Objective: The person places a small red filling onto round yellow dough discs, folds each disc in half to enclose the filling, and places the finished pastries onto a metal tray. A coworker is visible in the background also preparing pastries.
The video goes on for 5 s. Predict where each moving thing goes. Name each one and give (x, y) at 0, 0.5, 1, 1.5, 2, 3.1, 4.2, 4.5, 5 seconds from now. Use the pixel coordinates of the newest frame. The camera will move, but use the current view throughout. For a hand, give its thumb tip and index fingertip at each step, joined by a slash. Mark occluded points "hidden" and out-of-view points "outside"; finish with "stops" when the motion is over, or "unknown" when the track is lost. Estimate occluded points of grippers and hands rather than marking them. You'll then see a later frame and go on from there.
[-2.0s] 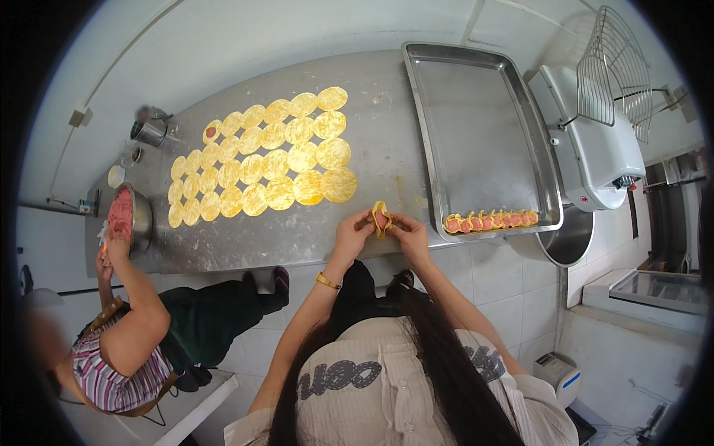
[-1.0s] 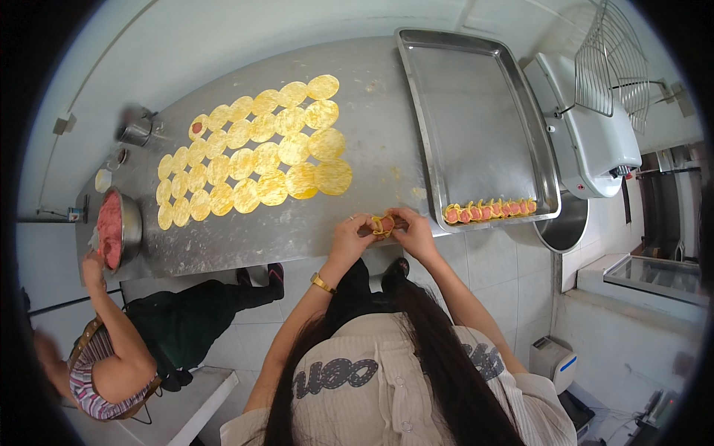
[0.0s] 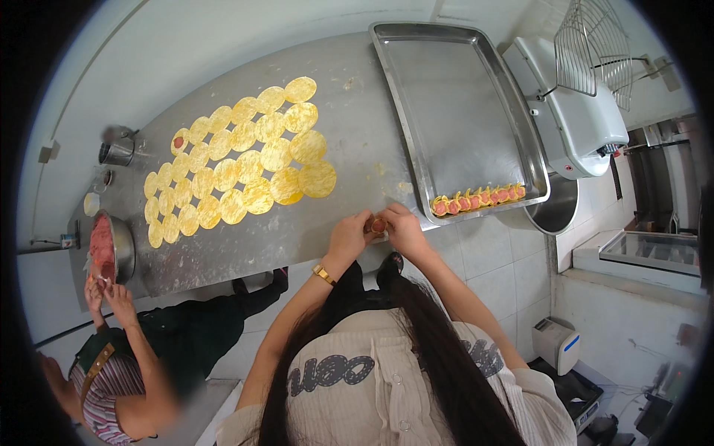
yellow dough disc with red filling: (377, 225) (379, 222) (379, 220) (422, 197) (525, 186) stops
yellow dough disc with red filling: (180, 140) (180, 140) (180, 140) (180, 140) (180, 140) (180, 140) (178, 143) (230, 144) (347, 202)
left hand: (379, 234)/(370, 221) (378, 230)/(371, 219) (377, 227)/(370, 218) (359, 232)/(355, 224) (335, 243)/(332, 238) (332, 253)/(329, 249) (170, 148)/(174, 145) (220, 148)/(233, 139) (334, 205)/(339, 198)
right hand: (387, 229)/(378, 217) (392, 224)/(382, 210) (391, 226)/(379, 212) (426, 205)/(420, 192) (523, 188)/(519, 182) (528, 205)/(522, 196) (490, 201)/(483, 169) (363, 154)/(357, 142) (364, 196)/(359, 194)

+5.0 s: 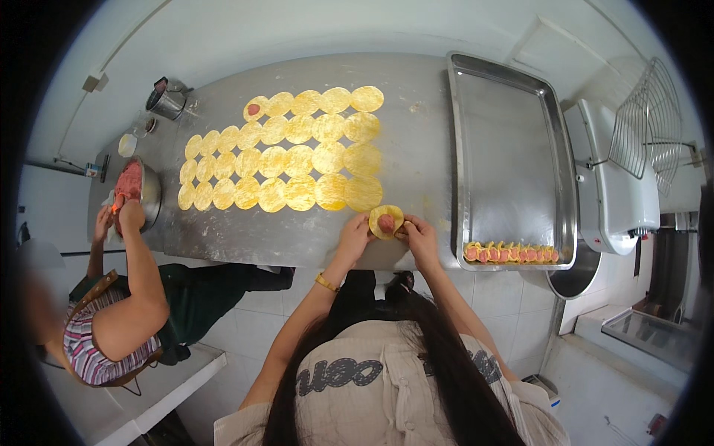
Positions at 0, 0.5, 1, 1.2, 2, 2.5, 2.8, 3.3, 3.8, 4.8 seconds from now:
yellow dough disc with red filling: (386, 222) (397, 232) (405, 232) (408, 232) (403, 238) (402, 244) (405, 243) (403, 245) (402, 242) (555, 250)
left hand: (371, 221)/(378, 215) (381, 229)/(385, 218) (391, 234)/(394, 224) (392, 230)/(393, 227) (396, 246)/(391, 236) (407, 252)/(398, 237) (404, 251)/(395, 237) (400, 251)/(396, 240) (401, 250)/(395, 242) (410, 269)/(404, 266)
right hand: (403, 220)/(398, 216) (412, 226)/(413, 223) (409, 233)/(406, 224) (414, 231)/(412, 223) (412, 241)/(408, 223) (415, 244)/(408, 232) (418, 246)/(409, 233) (414, 246)/(405, 232) (415, 252)/(406, 237) (557, 251)/(553, 245)

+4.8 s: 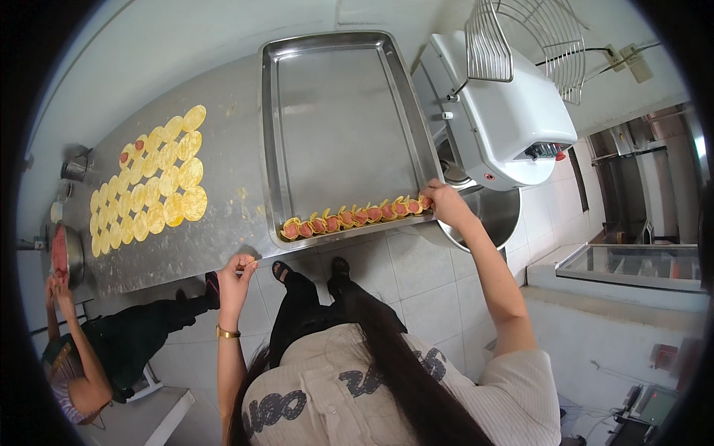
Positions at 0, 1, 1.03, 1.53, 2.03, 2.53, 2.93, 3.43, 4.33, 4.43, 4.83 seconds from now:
left hand: (254, 263)/(248, 262) (271, 237)/(267, 228) (272, 238)/(267, 229) (279, 235)/(270, 225) (279, 237)/(270, 229) (298, 254)/(296, 199) (298, 256)/(299, 220) (313, 252)/(316, 208) (325, 249)/(328, 214) (324, 249)/(325, 214) (336, 247)/(340, 207)
right hand: (434, 203)/(425, 197) (431, 204)/(419, 199) (432, 206)/(419, 200) (433, 205)/(421, 197) (430, 205)/(420, 201) (430, 193)/(420, 175) (414, 202)/(404, 182) (418, 205)/(410, 184) (420, 215)/(418, 186) stops

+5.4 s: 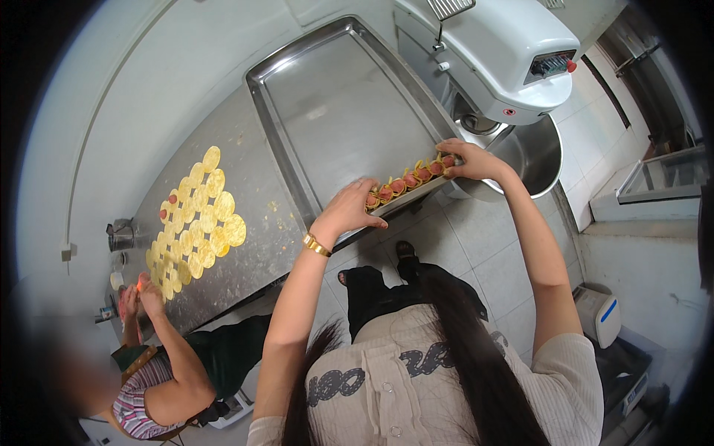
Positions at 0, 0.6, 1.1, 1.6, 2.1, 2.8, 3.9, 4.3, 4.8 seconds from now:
left hand: (383, 226)/(375, 183) (380, 226)/(371, 196) (391, 224)/(384, 185) (393, 221)/(387, 184) (400, 220)/(395, 183) (411, 214)/(406, 174) (430, 209)/(430, 165) (412, 192)/(400, 153) (247, 212)/(239, 211)
right hand: (449, 174)/(438, 148) (397, 189)/(388, 190) (411, 176)/(399, 173) (410, 179)/(396, 176) (426, 205)/(400, 180) (440, 199)/(413, 168) (455, 194)/(438, 168) (467, 181)/(443, 143) (425, 143)/(405, 122)

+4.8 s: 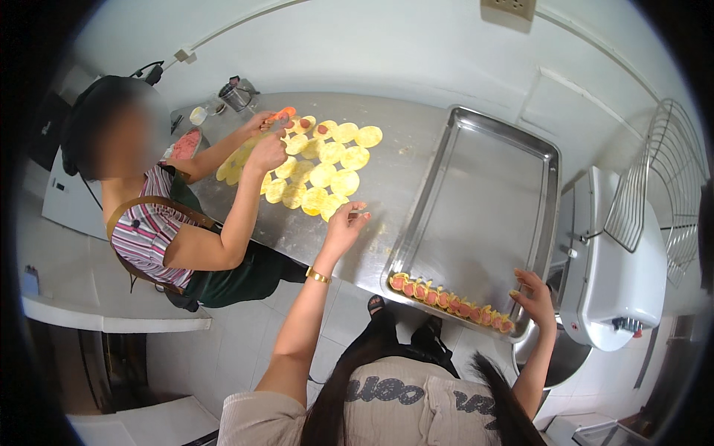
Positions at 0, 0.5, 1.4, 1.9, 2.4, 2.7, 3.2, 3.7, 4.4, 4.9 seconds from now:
yellow dough disc with red filling: (303, 124) (303, 124) (305, 132) (365, 245) (367, 245) (366, 240) (367, 251) (369, 256) (372, 259) (374, 260)
left hand: (369, 217)/(363, 207) (294, 149)/(296, 150) (292, 134)/(299, 128) (350, 235)/(358, 234) (356, 243)/(361, 238) (356, 245)/(356, 241) (358, 254)/(356, 247) (365, 263)/(364, 251) stops
right hand: (511, 298)/(515, 272) (461, 277)/(465, 258) (383, 233)/(392, 216) (373, 240)/(373, 239) (369, 250)/(372, 242) (368, 247)/(373, 240) (370, 257)/(371, 245) (377, 259)/(374, 251) (377, 264)/(373, 252) (379, 266)/(376, 251)

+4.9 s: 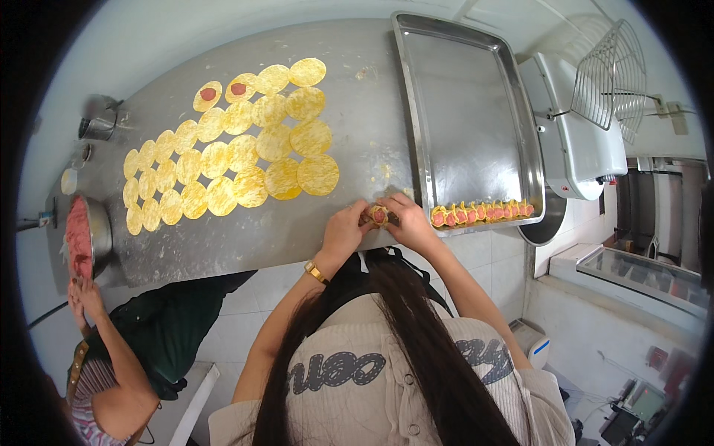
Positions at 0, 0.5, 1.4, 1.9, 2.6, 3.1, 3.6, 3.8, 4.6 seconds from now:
yellow dough disc with red filling: (378, 215) (374, 210) (526, 182) (520, 198) (525, 205) stops
left hand: (376, 223)/(366, 211) (370, 217)/(364, 206) (353, 243)/(348, 242) (379, 257)/(373, 256) (380, 257)/(375, 255) (383, 262)/(378, 258) (375, 260)/(371, 257) stops
right hand: (389, 219)/(380, 204) (384, 216)/(376, 200) (529, 188)/(521, 177) (531, 204)/(518, 200) (530, 220)/(525, 201) (525, 224)/(519, 203) (523, 225)/(512, 204) (521, 225)/(511, 202) (526, 203)/(524, 205)

